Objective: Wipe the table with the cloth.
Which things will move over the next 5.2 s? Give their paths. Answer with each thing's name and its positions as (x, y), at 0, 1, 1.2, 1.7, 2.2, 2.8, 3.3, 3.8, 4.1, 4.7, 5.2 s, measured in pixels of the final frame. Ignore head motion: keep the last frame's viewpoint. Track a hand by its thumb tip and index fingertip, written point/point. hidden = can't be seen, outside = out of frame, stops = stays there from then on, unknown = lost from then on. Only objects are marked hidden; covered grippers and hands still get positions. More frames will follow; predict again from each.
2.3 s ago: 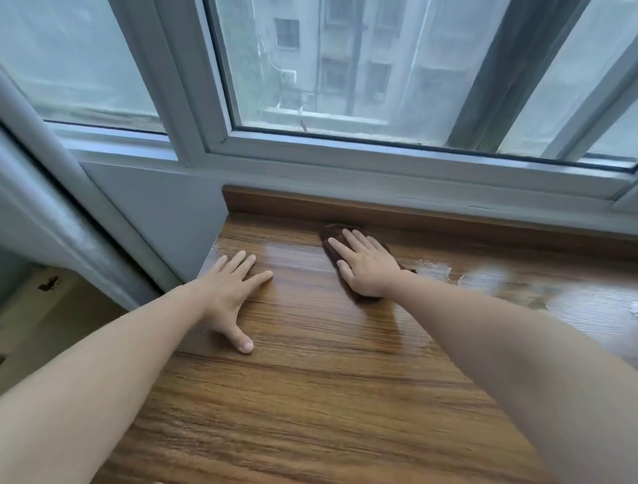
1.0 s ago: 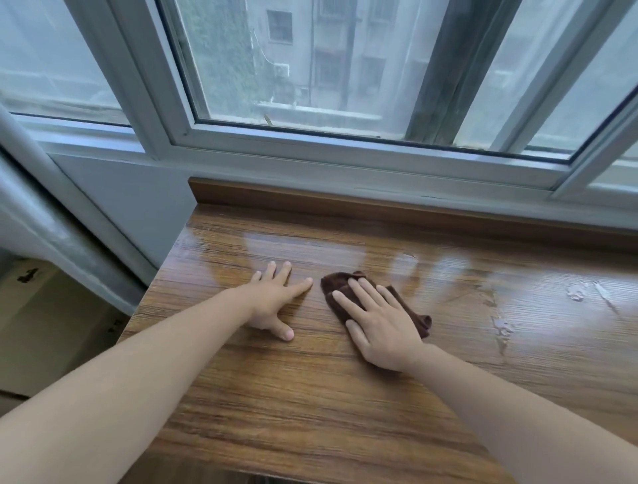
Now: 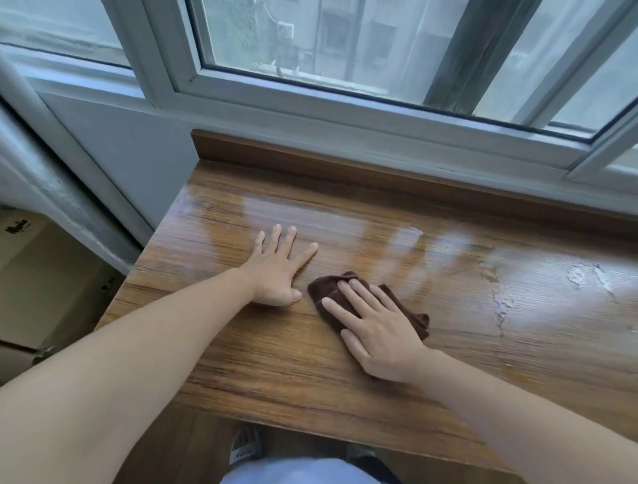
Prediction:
dark brown cloth: (359, 305) (370, 288) (342, 349) (329, 375) (342, 361) (399, 235) (404, 237) (432, 224) (447, 229) (453, 246) (462, 276)
left hand: (299, 292)/(315, 243) (310, 289)/(313, 242) (308, 287)/(311, 242) (309, 288)/(314, 243) (308, 286)/(315, 242) (309, 289)/(316, 243) (369, 286)/(363, 245) (397, 289)/(382, 254) stops
right hand: (345, 329)/(329, 297) (355, 302)/(345, 272) (336, 385)/(309, 354) (324, 416)/(293, 388) (350, 390)/(315, 371) (388, 244)/(378, 220) (394, 247)/(376, 225) (422, 232)/(408, 209) (438, 237)/(422, 216) (438, 251)/(425, 229) (446, 282)/(440, 256)

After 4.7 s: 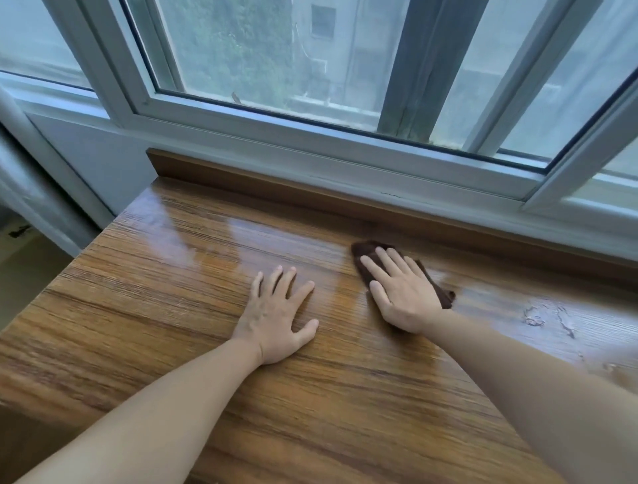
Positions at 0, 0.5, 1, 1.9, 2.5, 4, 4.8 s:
dark brown cloth: (391, 275) (394, 310) (371, 371) (320, 426) (371, 399) (441, 300) (461, 274)
left hand: (315, 319)/(311, 281) (317, 319)/(313, 281) (317, 318)/(311, 281) (315, 319)/(310, 284) (316, 318)/(311, 284) (373, 332)/(366, 296) (369, 332)/(362, 297)
right hand: (373, 281)/(365, 256) (374, 314)/(374, 285) (355, 382)/(347, 343) (302, 461)/(282, 416) (363, 424)/(340, 383) (429, 312)/(412, 284) (443, 278)/(439, 253)

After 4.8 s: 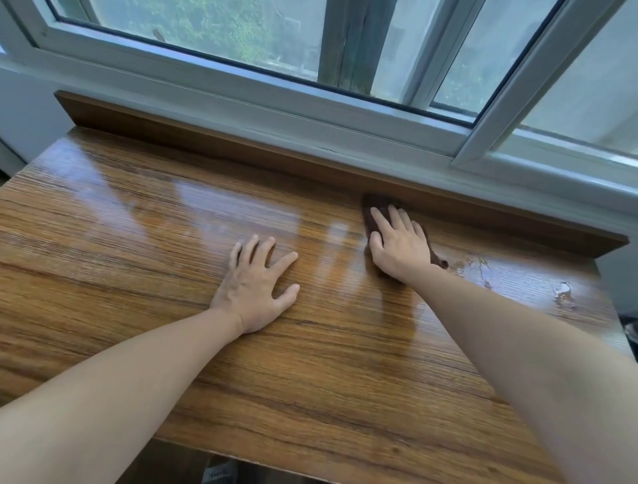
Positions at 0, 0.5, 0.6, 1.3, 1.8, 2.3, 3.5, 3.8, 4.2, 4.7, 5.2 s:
dark brown cloth: (393, 230) (372, 309) (382, 275) (361, 338) (344, 417) (348, 418) (431, 328) (441, 394) (446, 375) (472, 266) (466, 273)
left hand: (296, 284)/(294, 252) (297, 285)/(296, 253) (298, 285)/(296, 254) (298, 285)/(295, 254) (298, 286)/(295, 255) (297, 287)/(294, 254) (371, 328)/(355, 294) (372, 327)/(355, 294) (387, 325)/(377, 295) (419, 337)/(396, 295) (417, 335)/(397, 297)
right hand: (375, 233)/(374, 210) (365, 324)/(345, 295) (367, 282)/(359, 254) (349, 360)/(331, 324) (340, 458)/(307, 424) (339, 457)/(310, 419) (413, 345)/(398, 309) (421, 423)/(403, 378) (439, 403)/(412, 367) (463, 273)/(448, 245) (466, 285)/(445, 260)

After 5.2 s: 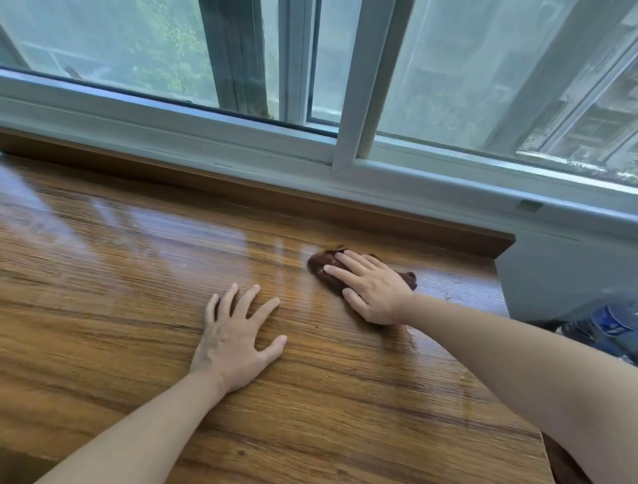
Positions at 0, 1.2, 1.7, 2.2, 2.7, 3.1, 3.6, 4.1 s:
dark brown cloth: (349, 274) (342, 314) (320, 425) (298, 479) (325, 403) (343, 440) (396, 347) (413, 267)
left hand: (283, 335)/(276, 300) (282, 336)/(274, 299) (272, 334)/(270, 302) (272, 335)/(270, 303) (273, 334)/(271, 302) (280, 324)/(280, 293) (325, 321)/(326, 300) (328, 322)/(326, 302)
right hand: (346, 286)/(331, 264) (324, 329)/(313, 299) (304, 454)/(282, 414) outside (304, 421)/(289, 381) (341, 474)/(308, 442) (385, 368)/(365, 335) (400, 270)/(390, 248)

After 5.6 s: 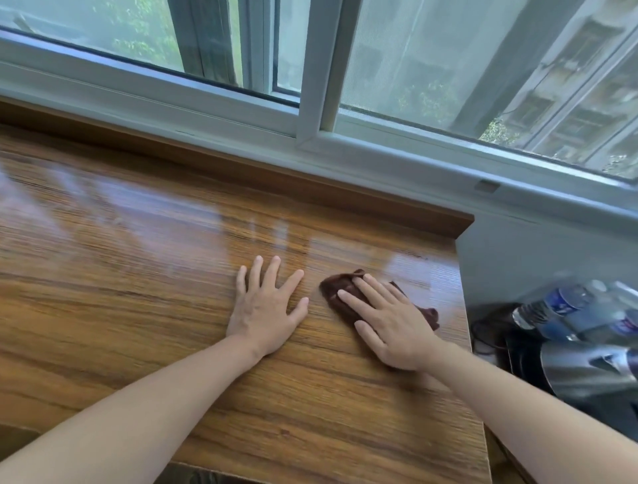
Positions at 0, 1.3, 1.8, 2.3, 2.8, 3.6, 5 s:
dark brown cloth: (367, 302) (306, 436) (339, 441) (374, 432) (412, 422) (433, 449) (430, 300)
left hand: (305, 297)/(299, 269) (312, 320)/(314, 294) (310, 313)/(311, 292) (314, 315)/(314, 292) (357, 334)/(350, 304) (364, 338)/(351, 304) (367, 341)/(358, 309)
right hand: (359, 319)/(344, 289) (294, 479)/(267, 437) (334, 478)/(300, 444) (372, 465)/(341, 430) (406, 448)/(380, 409) outside/(398, 451) (418, 316)/(409, 285)

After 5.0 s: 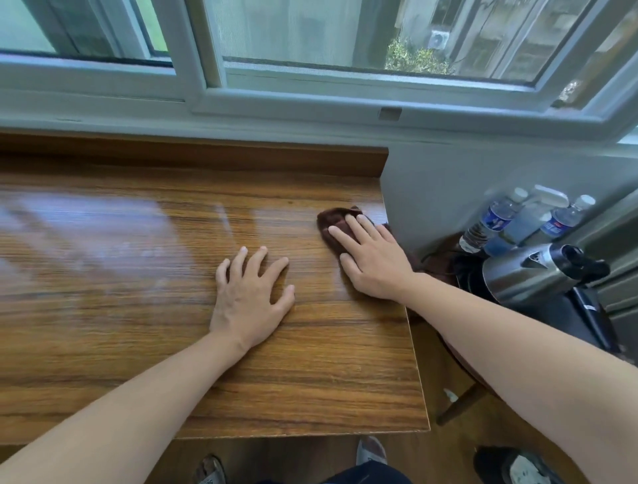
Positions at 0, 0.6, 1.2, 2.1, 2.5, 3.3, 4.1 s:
dark brown cloth: (352, 236) (349, 240) (362, 202) (367, 274) (351, 363) (286, 355) (61, 346)
left hand: (290, 286)/(284, 260) (291, 283)/(286, 260) (290, 286)/(285, 266) (289, 281)/(284, 256) (275, 277)/(277, 259) (151, 337)/(174, 287) outside
right hand: (342, 253)/(332, 227) (346, 257)/(329, 232) (346, 210)/(350, 189) (356, 287)/(358, 257) (320, 364)/(342, 328) (258, 358)/(275, 316) (24, 350)/(63, 304)

